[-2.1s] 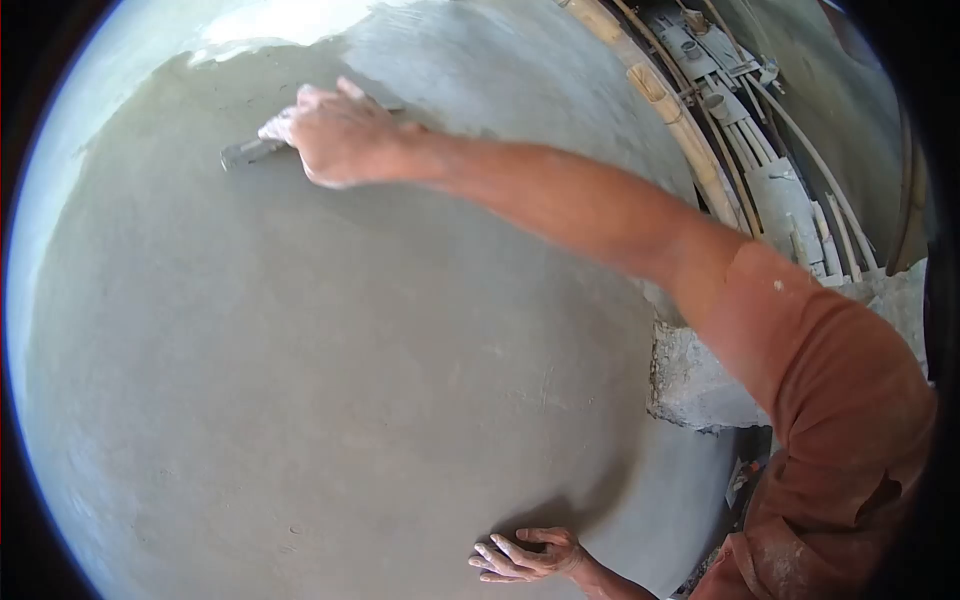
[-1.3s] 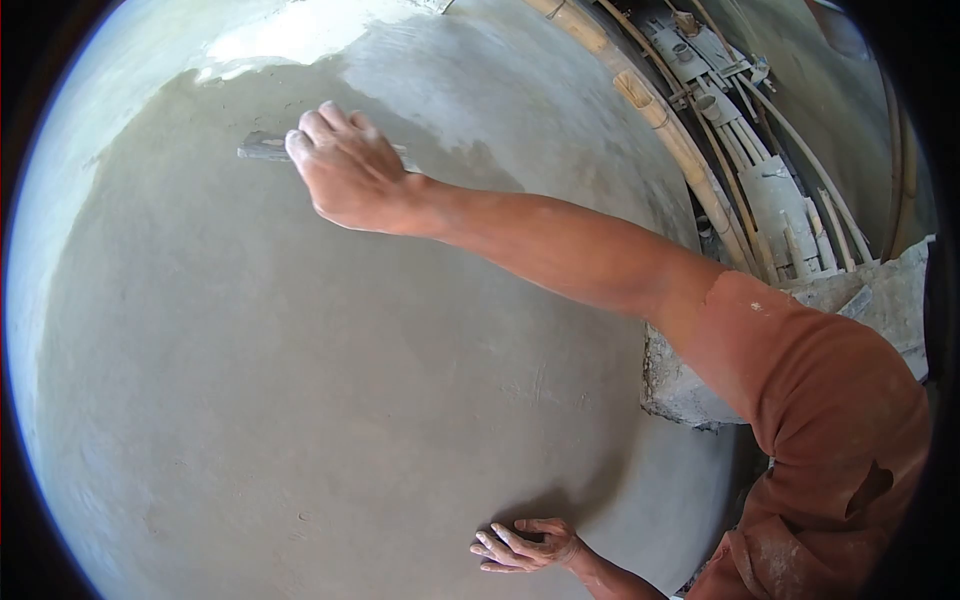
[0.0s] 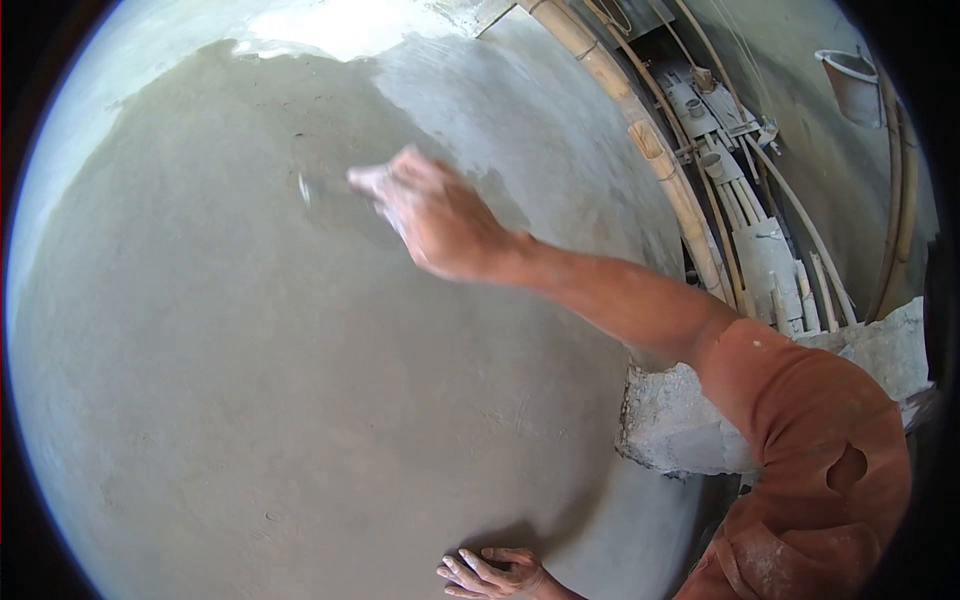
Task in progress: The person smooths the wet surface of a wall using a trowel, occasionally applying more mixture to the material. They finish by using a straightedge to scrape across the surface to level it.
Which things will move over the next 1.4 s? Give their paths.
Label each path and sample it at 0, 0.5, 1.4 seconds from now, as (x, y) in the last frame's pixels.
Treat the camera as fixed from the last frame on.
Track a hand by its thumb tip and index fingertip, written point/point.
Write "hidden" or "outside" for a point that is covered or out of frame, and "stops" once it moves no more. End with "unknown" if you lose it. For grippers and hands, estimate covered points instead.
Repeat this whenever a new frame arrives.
flat rectangular plastering trowel: (375, 183) (404, 240) (433, 267)
right hand: (381, 213)/(356, 192) (406, 253)/(374, 232) (442, 276)/(403, 270)

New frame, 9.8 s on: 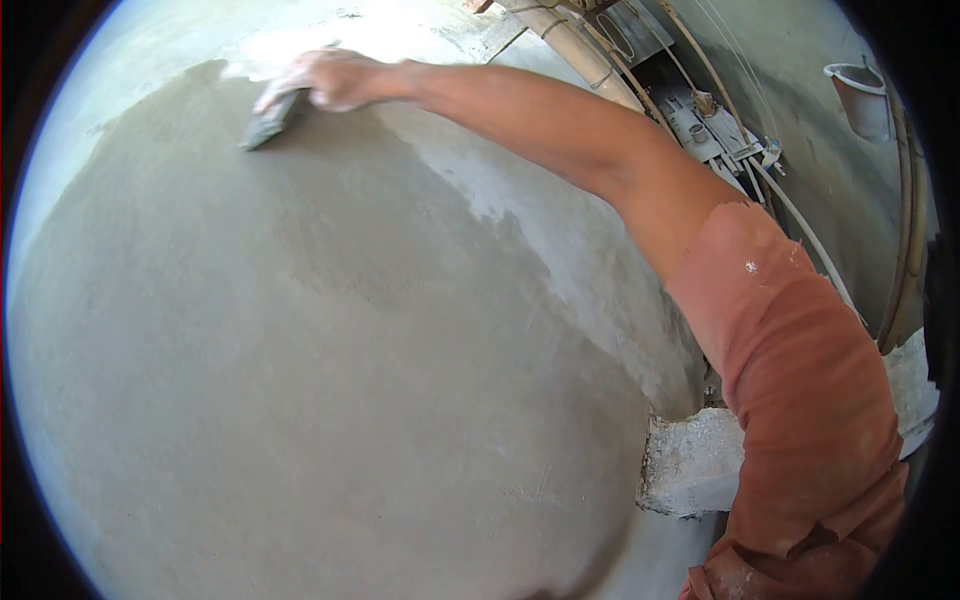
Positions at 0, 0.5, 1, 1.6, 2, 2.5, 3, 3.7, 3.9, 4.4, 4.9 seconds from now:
flat rectangular plastering trowel: hidden (281, 93) (403, 127) (307, 80) (340, 213) (326, 205) (443, 348) (430, 327) (495, 352) (522, 363) (432, 194)

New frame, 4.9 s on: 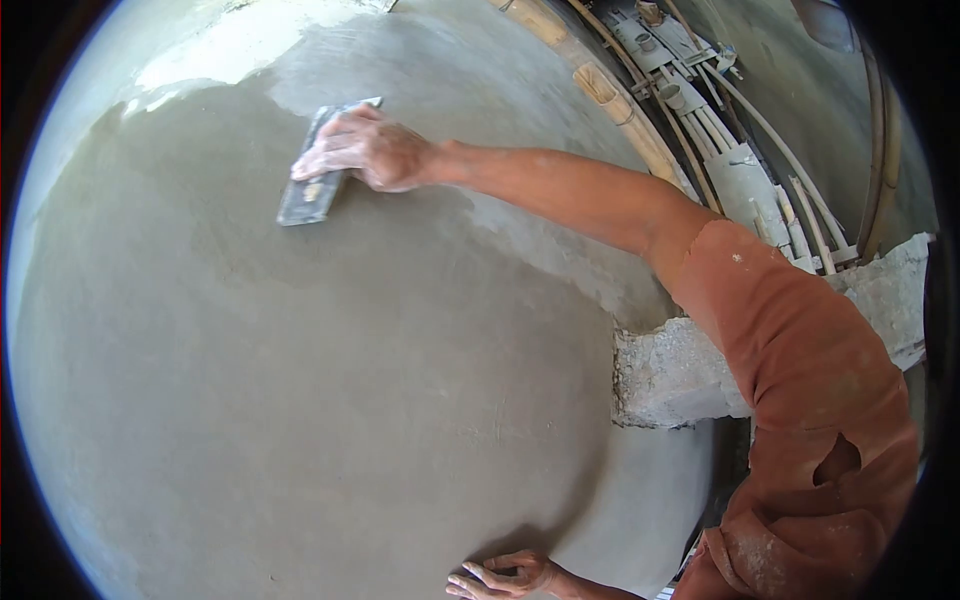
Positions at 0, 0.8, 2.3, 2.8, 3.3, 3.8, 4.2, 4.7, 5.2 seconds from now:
flat rectangular plastering trowel: (326, 162) (382, 165) (385, 169) (368, 228) (204, 173) (405, 226) (166, 178) (405, 231) (321, 186)
right hand: (347, 159)/(305, 178) (399, 166)/(366, 175) (407, 167)/(367, 183) (383, 227)/(346, 220) (221, 170)/(180, 190) (418, 223)/(370, 239) (184, 166)/(142, 196) (414, 226)/(368, 238) (326, 180)/(301, 175)

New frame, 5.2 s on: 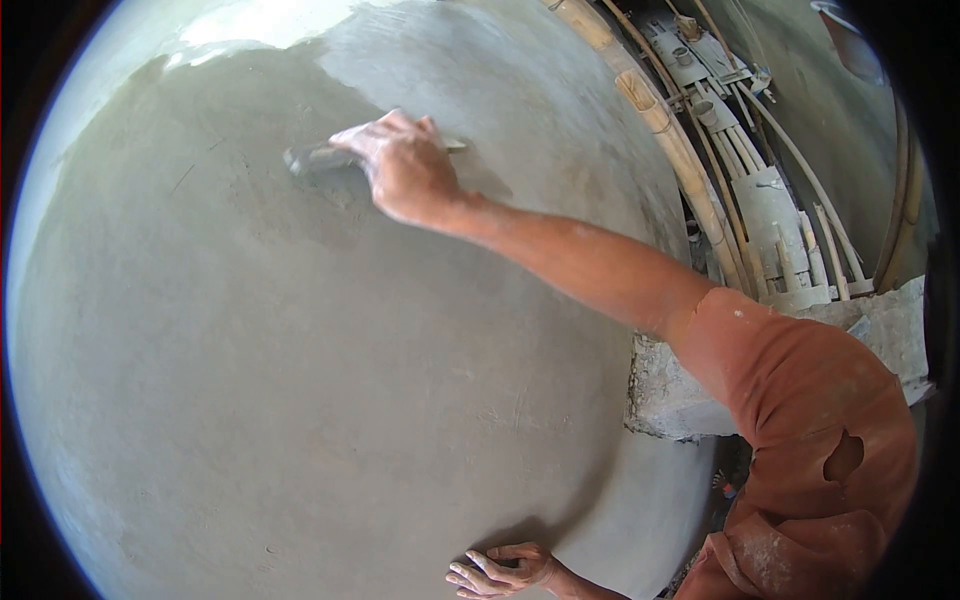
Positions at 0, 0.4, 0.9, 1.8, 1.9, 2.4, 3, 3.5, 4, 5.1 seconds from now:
flat rectangular plastering trowel: (367, 154) (406, 251) (369, 175) (435, 292) (417, 224) (441, 298) (508, 440) (586, 528) (588, 580) (639, 566)
left hand: (487, 558)/(468, 554) (489, 559)/(469, 554) (487, 559)/(467, 553) (487, 559)/(467, 555) (486, 558)/(466, 554) (484, 556)/(464, 553) (488, 548)/(464, 551) (594, 582)/(579, 572) outside outside/(641, 598)
right hand: (374, 149)/(348, 141) (407, 239)/(372, 235) (378, 172)/(346, 170) (442, 278)/(399, 275) (441, 215)/(405, 208) (452, 294)/(410, 284) (531, 446)/(503, 439) (586, 520)/(568, 511) (638, 570)/(634, 563) (648, 575)/(639, 572)

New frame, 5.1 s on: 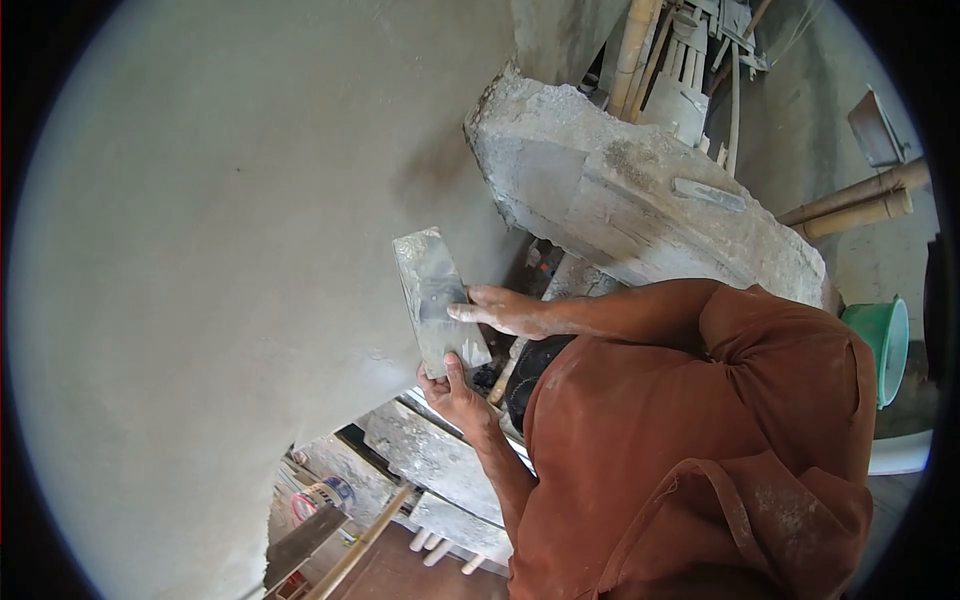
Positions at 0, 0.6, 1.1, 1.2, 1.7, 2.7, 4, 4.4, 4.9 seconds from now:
flat rectangular plastering trowel: (438, 301) (520, 182) (567, 148) (566, 147) (565, 151) (552, 130) (398, 192) (429, 162) (440, 281)
left hand: (447, 356)/(434, 351) (457, 428)/(457, 424) (543, 473)/(550, 479) (537, 470)/(548, 477) (538, 448)/(540, 463) (552, 424)/(547, 438) (530, 420)/(525, 430) (496, 381)/(494, 385) (488, 359)/(484, 360)
right hand: (450, 313)/(436, 312) (529, 177)/(523, 174) (576, 148)/(573, 135) (575, 148)/(572, 135) (571, 153)/(566, 141) (556, 133)/(554, 127) (419, 217)/(408, 187) (451, 187)/(440, 172) (452, 271)/(438, 273)

